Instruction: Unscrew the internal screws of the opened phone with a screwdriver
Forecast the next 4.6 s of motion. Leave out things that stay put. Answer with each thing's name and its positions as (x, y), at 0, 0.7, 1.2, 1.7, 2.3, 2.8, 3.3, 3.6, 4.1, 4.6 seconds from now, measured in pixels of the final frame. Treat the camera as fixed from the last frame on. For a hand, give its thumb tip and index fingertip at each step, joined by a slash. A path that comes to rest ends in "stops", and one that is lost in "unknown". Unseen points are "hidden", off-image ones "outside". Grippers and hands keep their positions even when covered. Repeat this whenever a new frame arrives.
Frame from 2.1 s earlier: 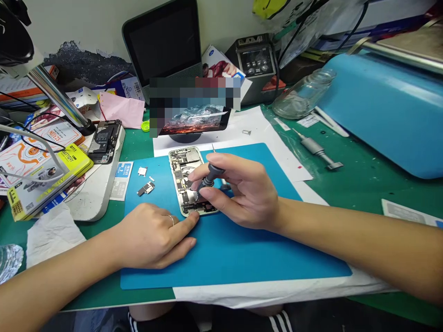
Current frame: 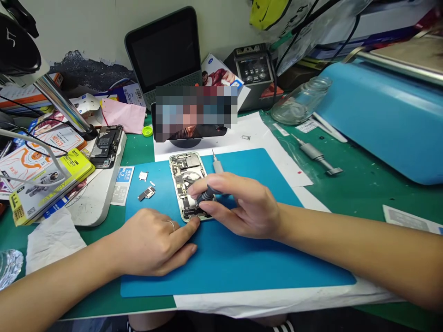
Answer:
right hand: (204, 207)/(212, 183) (203, 207)/(211, 183) (205, 206)/(210, 181) (204, 201)/(208, 174) (203, 204)/(195, 185) (202, 209)/(196, 186) (204, 205)/(197, 187) (199, 204)/(195, 186) (201, 203)/(195, 188) (202, 205)/(195, 192)

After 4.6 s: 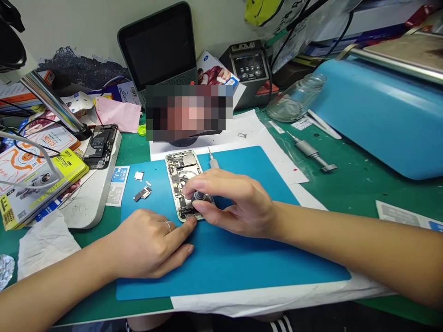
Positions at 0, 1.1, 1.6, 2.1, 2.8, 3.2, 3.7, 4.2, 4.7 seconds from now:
dark grey precision screwdriver: (199, 196) (198, 197) (199, 196) (199, 196) (199, 194) (199, 195) (199, 192) (201, 189) (206, 188)
left hand: (191, 247)/(195, 225) (191, 249)/(196, 225) (191, 248)/(196, 224) (191, 248)/(195, 226) (191, 248)/(196, 224) (191, 248)/(196, 224) (192, 248)/(196, 224) (192, 247)/(196, 225) (188, 234)/(190, 215)
right hand: (198, 206)/(189, 192) (196, 208)/(191, 192) (200, 202)/(192, 189) (200, 204)/(192, 189) (201, 203)/(192, 185) (201, 204)/(192, 185) (203, 202)/(196, 179) (203, 200)/(203, 172) (202, 201)/(211, 170)

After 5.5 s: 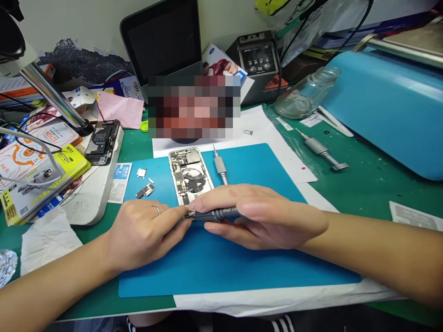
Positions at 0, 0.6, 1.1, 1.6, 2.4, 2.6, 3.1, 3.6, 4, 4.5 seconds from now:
dark grey precision screwdriver: (216, 215) (216, 214) (217, 214) (218, 205) (221, 186) (220, 183) (217, 185) (210, 187) (200, 204) (203, 197)
left hand: (186, 220)/(185, 215) (186, 219)/(181, 219) (185, 218)/(181, 219) (184, 216)/(182, 215) (182, 211)/(185, 211) (174, 202)/(172, 205) (174, 208)/(173, 201) (189, 233)/(188, 227) (195, 247)/(195, 223) (194, 245)/(197, 222)

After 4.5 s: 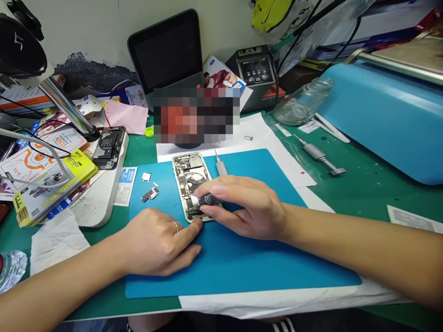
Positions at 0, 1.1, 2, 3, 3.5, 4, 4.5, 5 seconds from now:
dark grey precision screwdriver: (208, 199) (206, 194) (197, 204) (199, 197) (195, 201) (197, 193) (196, 196) (194, 199)
right hand: (206, 207)/(206, 196) (205, 205)/(204, 184) (199, 211)/(189, 204) (200, 206)/(197, 189) (200, 212)/(198, 192) (196, 206)/(195, 180) (197, 208)/(195, 185) (192, 213)/(187, 192)

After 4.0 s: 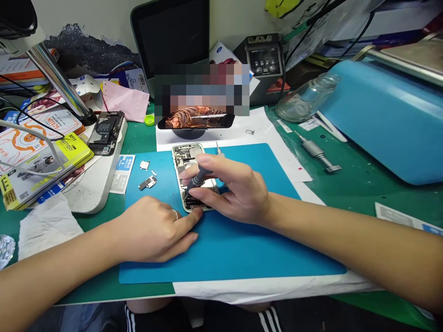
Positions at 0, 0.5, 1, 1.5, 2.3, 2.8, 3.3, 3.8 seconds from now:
dark grey precision screwdriver: (198, 179) (197, 182) (194, 185) (191, 188) (191, 187) (192, 184) (193, 183) (195, 180)
left hand: (196, 235)/(199, 213) (197, 234)/(200, 212) (196, 235)/(198, 214) (196, 235)/(195, 217) (196, 235)/(194, 219) (196, 235)/(193, 219) (196, 236)/(194, 219) (196, 236)/(197, 217)
right hand: (195, 194)/(198, 162) (195, 196)/(198, 167) (190, 200)/(189, 175) (193, 197)/(184, 179) (190, 197)/(180, 181) (191, 198)/(183, 177) (192, 196)/(186, 176) (198, 192)/(189, 169)

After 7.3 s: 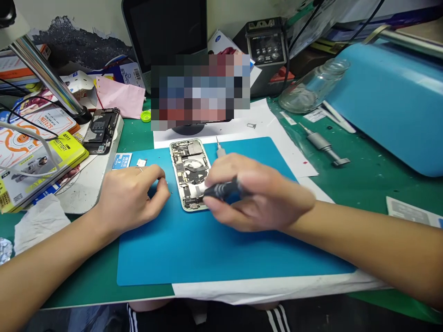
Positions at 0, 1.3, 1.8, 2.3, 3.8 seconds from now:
silver precision screwdriver: (221, 153) (221, 153) (218, 176) hidden hidden
left hand: (161, 180)/(160, 186) (178, 227)/(202, 218) unknown

